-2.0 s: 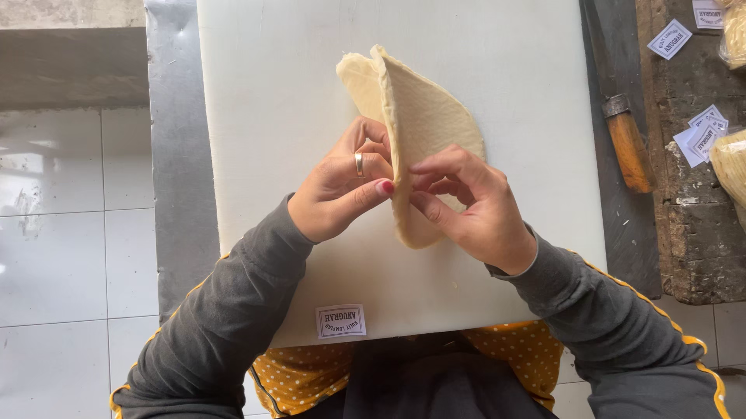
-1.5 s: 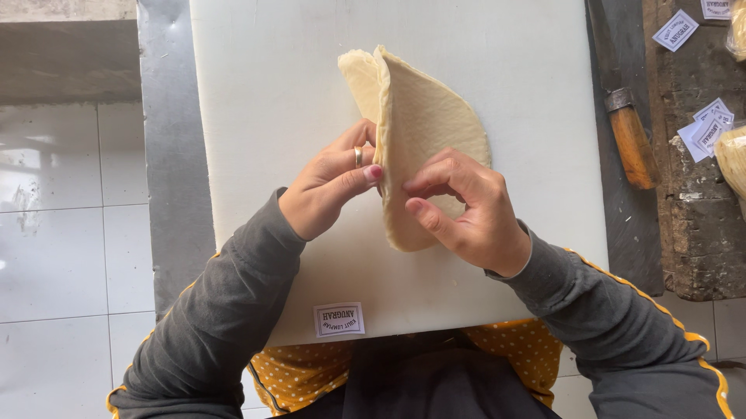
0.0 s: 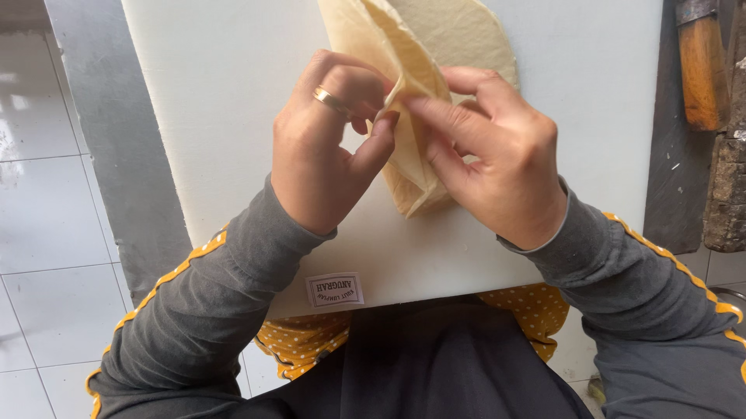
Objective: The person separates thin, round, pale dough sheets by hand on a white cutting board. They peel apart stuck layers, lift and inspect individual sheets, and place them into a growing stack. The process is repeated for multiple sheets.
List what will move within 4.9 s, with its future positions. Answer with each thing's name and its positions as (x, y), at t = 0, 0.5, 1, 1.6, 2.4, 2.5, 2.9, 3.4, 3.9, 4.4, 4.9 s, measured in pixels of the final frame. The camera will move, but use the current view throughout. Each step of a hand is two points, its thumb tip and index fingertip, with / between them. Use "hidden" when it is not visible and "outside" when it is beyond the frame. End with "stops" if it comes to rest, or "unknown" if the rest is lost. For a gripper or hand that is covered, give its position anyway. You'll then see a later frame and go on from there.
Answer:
thick stack of round dough sheets: (425, 76) (443, 91) (450, 114) (522, 110) outside outside outside stops
thin round dough sheet: hidden hidden hidden hidden outside outside (199, 173) (485, 41) (489, 41) (514, 27) (515, 31)
left hand: (387, 118)/(375, 103) (369, 110)/(384, 85) (351, 114)/(389, 65) (337, 78)/(355, 16) outside outside (222, 284)/(194, 172) (385, 61)/outside (396, 80)/(381, 33) (422, 94)/(394, 48) (423, 100)/(402, 49)
right hand: (427, 124)/(417, 95) (457, 124)/(438, 67) (468, 109)/(451, 54) (539, 69)/(536, 17) unknown

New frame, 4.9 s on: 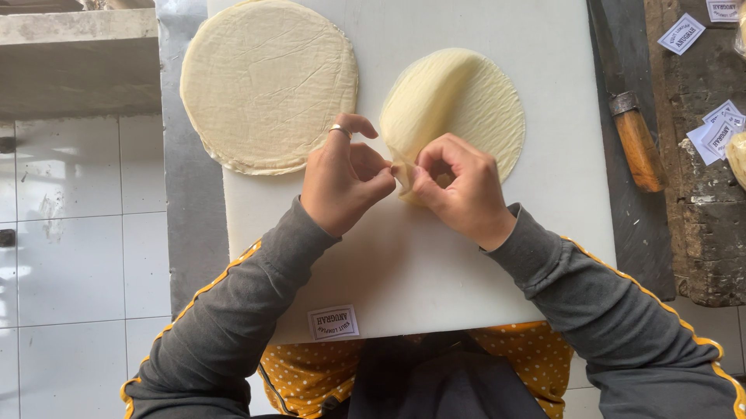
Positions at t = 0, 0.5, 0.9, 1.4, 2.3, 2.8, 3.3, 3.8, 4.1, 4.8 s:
thin round dough sheet: (452, 122) (445, 130) (442, 120) (452, 6) (468, 23) outside outside (478, 11) (469, 19) (474, 47)
left hand: (390, 172)/(371, 137) (404, 188)/(395, 177) (425, 54)/(420, 45) outside outside outside outside outside outside outside
right hand: (413, 169)/(424, 171) (423, 182)/(420, 174) (450, 76)/(437, 61) outside outside outside outside outside outside outside

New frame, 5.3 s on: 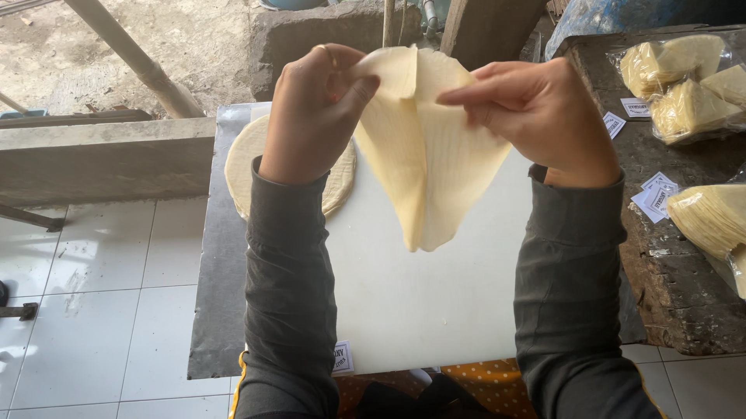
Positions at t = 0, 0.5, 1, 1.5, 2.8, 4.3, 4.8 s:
thin round dough sheet: (429, 140) (444, 147) (436, 155) (465, 127) (470, 135) (406, 252) (406, 252)
thin round dough sheet: hidden hidden hidden (330, 99) (279, 174) (310, 164) (399, 227)
left hand: (378, 74)/(366, 57) (408, 91)/(382, 97) (413, 101)/(391, 69) (300, 46)/(300, 47) (425, 133)/(412, 61) (340, 153)/(333, 148) (387, 194)/(374, 184)
right hand: (477, 106)/(455, 94) (473, 102)/(469, 93) (479, 122)/(451, 111) (524, 118)/(502, 76) (506, 109)/(522, 40) (388, 212)/(389, 185) (427, 206)/(430, 198)

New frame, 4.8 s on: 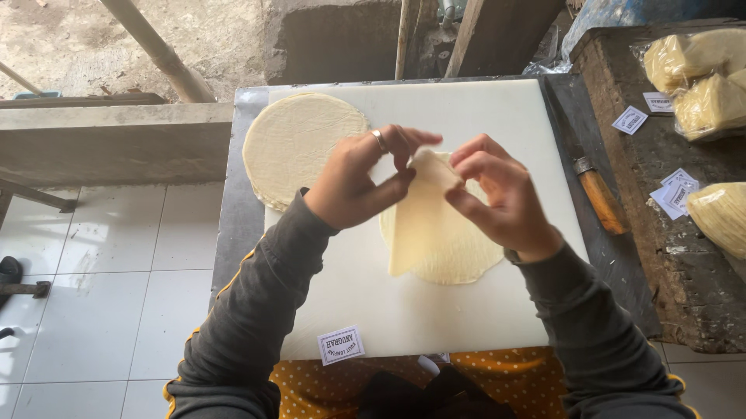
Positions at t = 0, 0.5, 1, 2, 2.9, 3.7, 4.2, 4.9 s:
thick stack of round dough sheets: (303, 151) (303, 151) (303, 151) (303, 151) (303, 151) (305, 139) (228, 101) (322, 132)
thin round dough sheet: (425, 212) (461, 202) (482, 229) (464, 199) (450, 248) stops
thin stack of round dough sheets: hidden hidden hidden hidden hidden hidden (306, 151) (593, 100)
left hand: (412, 179)/(401, 167) (453, 195)/(451, 151) (419, 182)/(423, 172) (394, 183)/(395, 149) (382, 174)/(367, 154) (319, 140)/(325, 142) (194, 98)/(199, 99) (260, 128)/(263, 137)
right hand: (450, 193)/(453, 186) (500, 170)/(509, 159) (514, 172)/(516, 167) (507, 205)/(505, 172) (480, 191)/(488, 175) (355, 139)/(365, 130) (351, 158)/(338, 138) (617, 44)/(617, 28)

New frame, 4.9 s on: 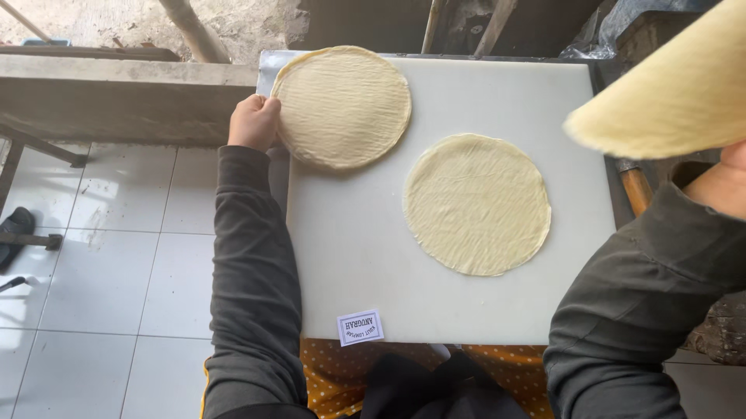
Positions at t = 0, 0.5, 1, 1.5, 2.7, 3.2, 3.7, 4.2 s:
thick stack of round dough sheets: (342, 107) (352, 120) stops
thin stack of round dough sheets: (670, 93) (486, 124) (482, 167) (485, 165) (498, 163) stops
left hand: (276, 99)/(278, 109) (339, 101)/(411, 109) (421, 167)/(422, 166) (422, 159)/(422, 165) (429, 172)/(428, 174) (444, 170)/(437, 165) (443, 169)/(432, 158) (436, 178)/(425, 153)
right hand: (715, 27)/(718, 8) (558, 105)/(564, 78) (527, 144)/(532, 122) (430, 184)/(436, 173) (453, 173)/(454, 173) (450, 176)/(454, 170) (451, 170)/(462, 171) (448, 186)/(453, 176)

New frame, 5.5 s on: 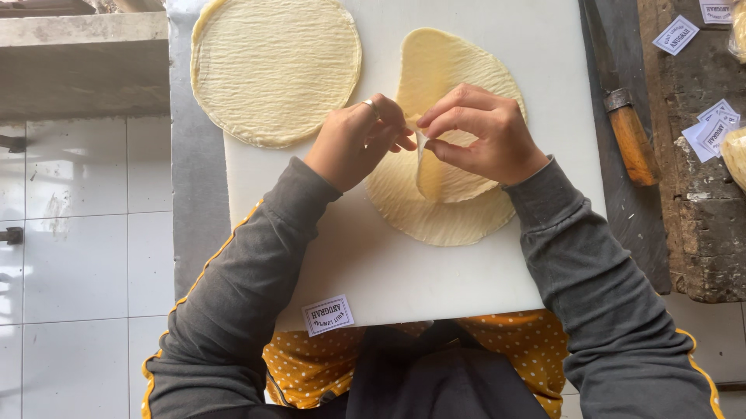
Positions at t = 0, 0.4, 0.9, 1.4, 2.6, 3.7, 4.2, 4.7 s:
thin stack of round dough sheets: (460, 114) (456, 120) (457, 129) (454, 128) (445, 123) (435, 123) stops
left hand: (404, 130)/(401, 123) (417, 157)/(415, 139) (411, 164)/(406, 154) (418, 178)/(411, 159) (419, 174)/(402, 166) (394, 180)/(411, 183) (383, 180)/(410, 192) (404, 193)/(426, 195)
right hand: (427, 140)/(432, 133) (424, 152)/(426, 142) (433, 167)/(436, 155) (432, 167)/(434, 155) (422, 158)/(424, 156) (439, 187)/(419, 178) (437, 166)/(434, 162) (431, 159)/(433, 138)

